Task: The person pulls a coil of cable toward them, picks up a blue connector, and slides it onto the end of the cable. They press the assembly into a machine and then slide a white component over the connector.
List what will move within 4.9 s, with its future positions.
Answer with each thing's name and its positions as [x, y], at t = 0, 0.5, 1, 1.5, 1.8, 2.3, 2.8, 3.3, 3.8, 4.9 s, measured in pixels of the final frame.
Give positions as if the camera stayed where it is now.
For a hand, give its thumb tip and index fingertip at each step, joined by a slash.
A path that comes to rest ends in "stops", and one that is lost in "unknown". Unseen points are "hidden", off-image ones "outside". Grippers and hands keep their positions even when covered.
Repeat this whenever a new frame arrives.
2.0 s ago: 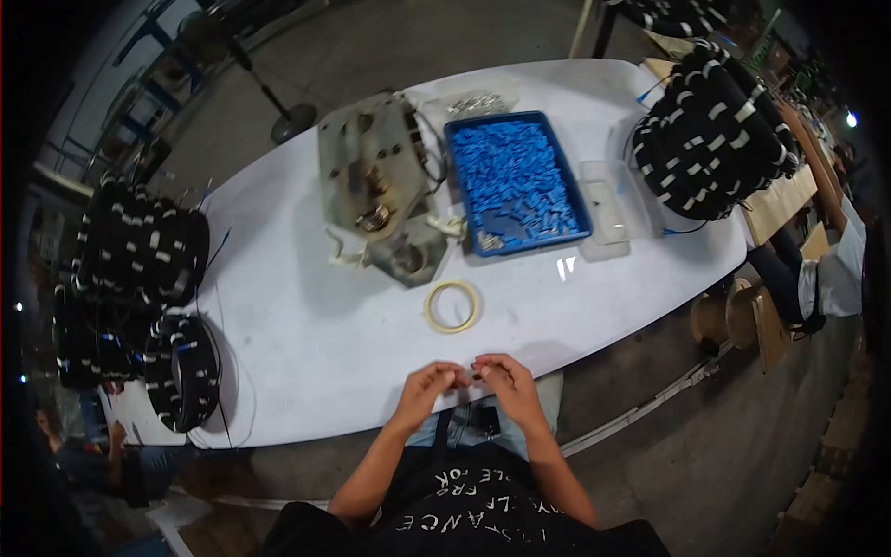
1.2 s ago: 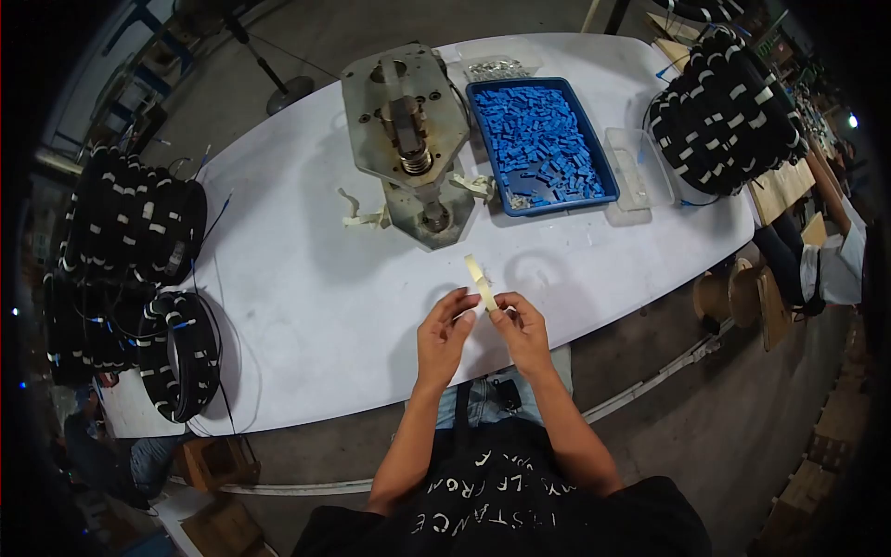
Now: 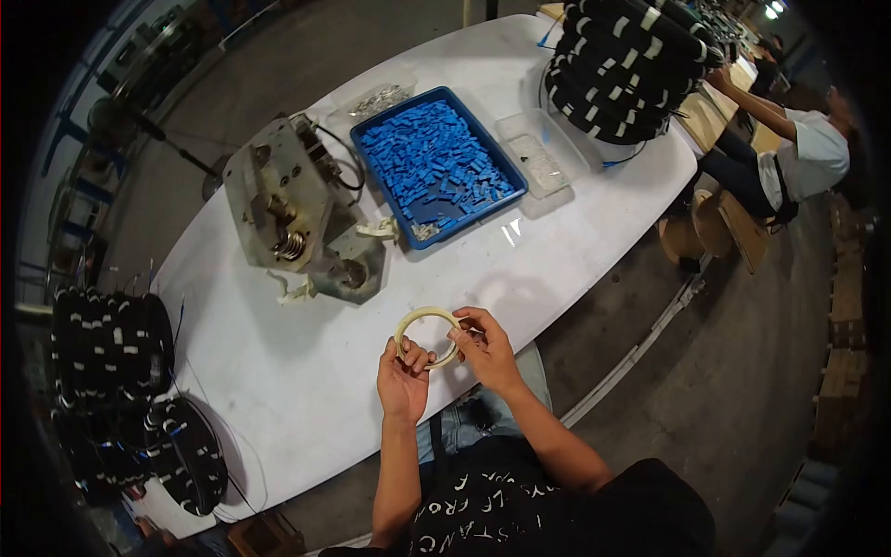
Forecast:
roll of cream masking tape: [427, 338] [517, 278] [564, 231] stops
black cable coil with blue connectors: [180, 455] [180, 455] [180, 455] [180, 455] [180, 455] [180, 455] [180, 455] [181, 461] [182, 460] [253, 422]
left hand: [389, 342]/[405, 348] [499, 293]/[487, 272] [553, 261]/[542, 234] [505, 312]/[499, 297] [414, 348]/[403, 335] [272, 449]/[267, 442] [229, 510]/[229, 510] [193, 501]/[197, 514] [198, 502]/[194, 509] [279, 474]/[263, 486]
right hand: [454, 333]/[456, 311] [538, 286]/[545, 270] [576, 255]/[586, 232] [546, 271]/[544, 260] [442, 325]/[439, 314] [297, 413]/[295, 402] [198, 475]/[199, 473] [178, 444]/[161, 416] [183, 444]/[167, 407] [287, 390]/[259, 342]

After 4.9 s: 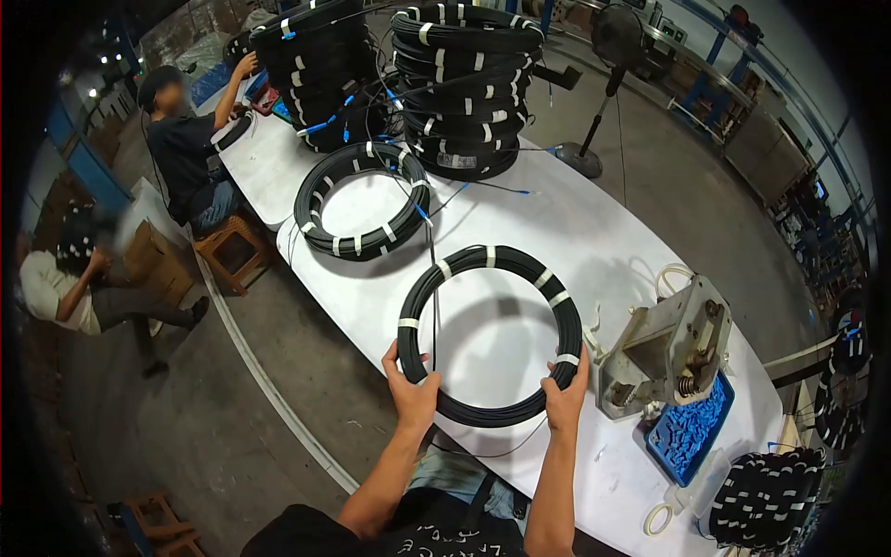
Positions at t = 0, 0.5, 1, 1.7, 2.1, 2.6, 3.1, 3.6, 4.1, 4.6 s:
black cable coil with blue connectors: [489, 336] [497, 373] [493, 354] [489, 333] [490, 332] [491, 326] [489, 333] [499, 360] [509, 418] [531, 413]
left hand: [435, 373]/[400, 344] [451, 405]/[416, 381] [440, 349]/[414, 329] [417, 246]/[401, 215] [407, 253]/[394, 234] [403, 240]/[393, 225] [423, 251]/[403, 211] [451, 329]/[454, 296] [476, 390]/[474, 351] [499, 367]/[518, 334]
right hand: [547, 381]/[579, 341] [551, 409]/[580, 374] [551, 359]/[575, 336] [449, 255]/[456, 244] [427, 243]/[436, 237] [459, 219]/[462, 220] [440, 239]/[453, 243] [518, 310]/[521, 283] [568, 388]/[583, 371] [592, 400]/[611, 387]

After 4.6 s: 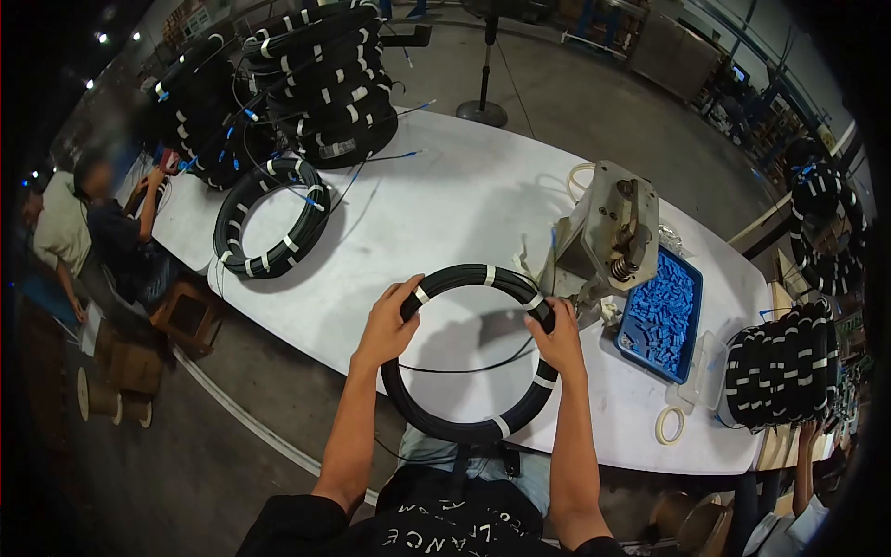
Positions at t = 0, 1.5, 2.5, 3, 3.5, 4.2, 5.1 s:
black cable coil with blue connectors: [469, 354] [475, 329] [515, 371] [501, 370] [506, 377] [506, 388] [528, 405]
left hand: [414, 316]/[420, 277] [402, 306]/[399, 263] [464, 343]/[451, 336] [434, 334]/[439, 337] [432, 356]/[422, 345] [453, 353]/[450, 324] [500, 357]/[486, 339]
right hand: [530, 321]/[547, 302] [573, 363]/[605, 359] [567, 407]/[572, 397] [588, 398]/[582, 386] [595, 373]/[596, 360] [572, 359]/[597, 354] [593, 326]/[593, 327]

